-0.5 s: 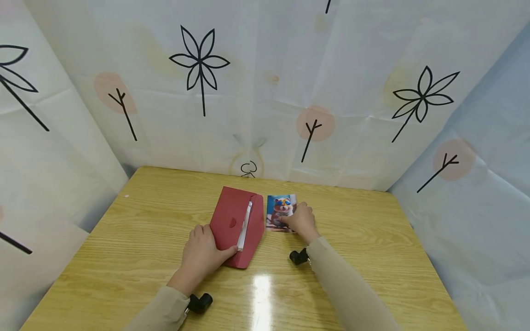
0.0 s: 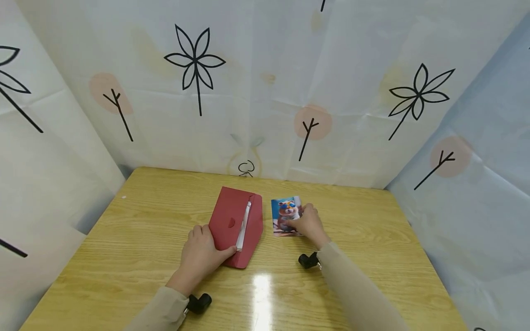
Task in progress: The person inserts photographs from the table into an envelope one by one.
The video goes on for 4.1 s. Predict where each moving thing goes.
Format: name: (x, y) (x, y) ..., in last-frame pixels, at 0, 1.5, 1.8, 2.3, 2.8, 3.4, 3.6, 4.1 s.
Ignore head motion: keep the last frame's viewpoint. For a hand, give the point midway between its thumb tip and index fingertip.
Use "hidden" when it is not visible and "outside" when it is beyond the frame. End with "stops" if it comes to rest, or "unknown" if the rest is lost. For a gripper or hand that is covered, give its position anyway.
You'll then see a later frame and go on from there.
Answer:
colorful hamster photograph: (287, 216) (285, 202) (276, 205) (261, 215) (258, 220) (251, 222) (249, 223) (244, 227)
right hand: (292, 217) (297, 201) (288, 204) (273, 214) (267, 217) (258, 216) (254, 218) (245, 221)

